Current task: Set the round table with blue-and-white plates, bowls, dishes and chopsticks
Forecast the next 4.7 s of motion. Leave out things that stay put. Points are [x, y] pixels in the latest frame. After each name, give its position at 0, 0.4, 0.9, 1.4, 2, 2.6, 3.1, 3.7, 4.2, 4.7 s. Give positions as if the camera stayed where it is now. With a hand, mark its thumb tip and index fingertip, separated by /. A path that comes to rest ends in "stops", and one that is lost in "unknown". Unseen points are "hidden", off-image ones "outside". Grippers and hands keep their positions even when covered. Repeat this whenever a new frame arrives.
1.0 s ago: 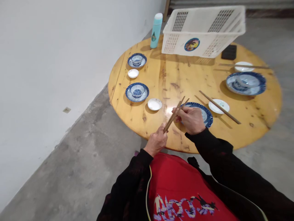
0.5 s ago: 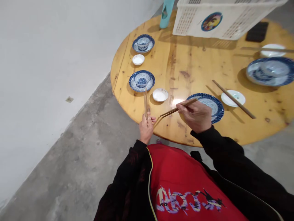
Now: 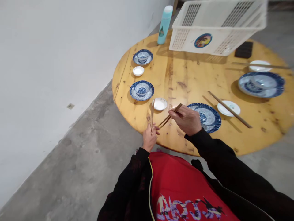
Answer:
pair of wooden chopsticks: [169, 117] [171, 115] [173, 116] [164, 121] [161, 108] [160, 101] [161, 100] [160, 100] [158, 103] [158, 103]
pair of wooden chopsticks: [152, 115] [156, 115] [158, 120] [147, 125] [145, 114] [151, 106] [149, 104] [148, 105] [139, 106] [114, 106]
left hand: [154, 126]/[156, 125] [155, 125]/[157, 122] [155, 130]/[156, 129] [147, 135]/[147, 142] [147, 121]/[147, 126] [154, 114]/[155, 119] [152, 112]/[152, 116] [150, 110]/[150, 116] [137, 110]/[142, 117] [116, 105]/[125, 116]
right hand: [169, 111]/[169, 113] [171, 109]/[171, 112] [175, 107]/[178, 111] [166, 111]/[170, 113] [163, 100]/[166, 101] [160, 94]/[163, 94] [161, 93]/[165, 95] [163, 92]/[166, 95] [158, 92]/[157, 96] [113, 95]/[115, 102]

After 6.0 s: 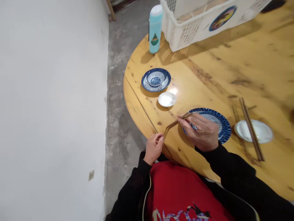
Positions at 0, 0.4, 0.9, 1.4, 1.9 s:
pair of wooden chopsticks: [175, 123] [177, 113] [165, 101] [166, 95] [164, 97]
left hand: [162, 137]/[165, 137] [159, 125]/[161, 122] [148, 111]/[149, 118] [153, 105]/[151, 111] [152, 105]/[150, 112]
right hand: [179, 119]/[177, 125] [177, 104]/[175, 112] [174, 89]/[176, 93] [174, 86]/[176, 90] [170, 88]/[173, 92]

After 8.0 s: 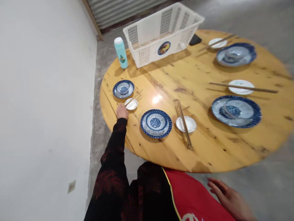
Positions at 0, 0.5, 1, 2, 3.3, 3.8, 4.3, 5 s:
pair of wooden chopsticks: [184, 123] [182, 120] [188, 125] [270, 140] hidden hidden hidden hidden
pair of wooden chopsticks: [132, 100] [147, 114] [175, 120] outside outside outside outside outside
pair of wooden chopsticks: [243, 88] [243, 88] [243, 88] [243, 88] [243, 88] [243, 88] [243, 88] [257, 82]
left hand: [124, 109]/[122, 105] [147, 128]/[150, 133] unknown
right hand: [208, 183]/[206, 182] [186, 137]/[185, 141] [193, 145]/[187, 149] [292, 184]/[265, 184] outside outside outside outside

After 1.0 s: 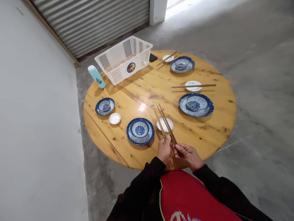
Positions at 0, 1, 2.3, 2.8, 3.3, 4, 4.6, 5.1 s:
pair of wooden chopsticks: [168, 127] [225, 124] hidden hidden hidden hidden hidden hidden
pair of wooden chopsticks: [155, 126] [237, 124] [257, 79] [233, 80] [255, 70] [234, 68] [219, 67] [209, 71]
pair of wooden chopsticks: [194, 86] [194, 86] [194, 86] [194, 86] [194, 86] [203, 82] [207, 73] hidden
right hand: [175, 145]/[173, 149] [249, 156]/[236, 161] [286, 93]/[287, 107] [258, 88]/[258, 95] [235, 71]/[231, 78] [235, 72]/[227, 83] [243, 67]/[241, 75] [231, 78]/[230, 82]

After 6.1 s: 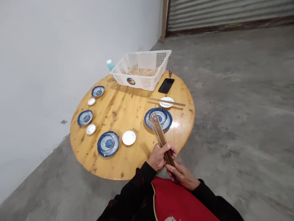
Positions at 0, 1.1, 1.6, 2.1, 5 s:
pair of wooden chopsticks: [161, 138] [175, 111] [169, 105] [178, 85] [176, 64]
pair of wooden chopsticks: [167, 102] [169, 101] [171, 95] [181, 79] hidden
left hand: [172, 143]/[171, 150] [182, 104]/[187, 114] [173, 97]/[178, 105] [192, 74]/[193, 85] unknown
right hand: [166, 163]/[169, 171] [184, 108]/[185, 107] [183, 102]/[186, 109] [198, 92]/[202, 98] [173, 70]/[176, 77]

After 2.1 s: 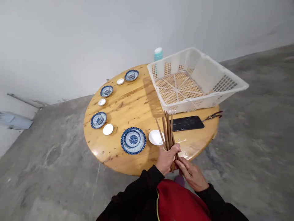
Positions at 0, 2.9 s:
pair of wooden chopsticks: [168, 136] [188, 116]
right hand: [176, 162]/[176, 170] [171, 119]/[172, 127]

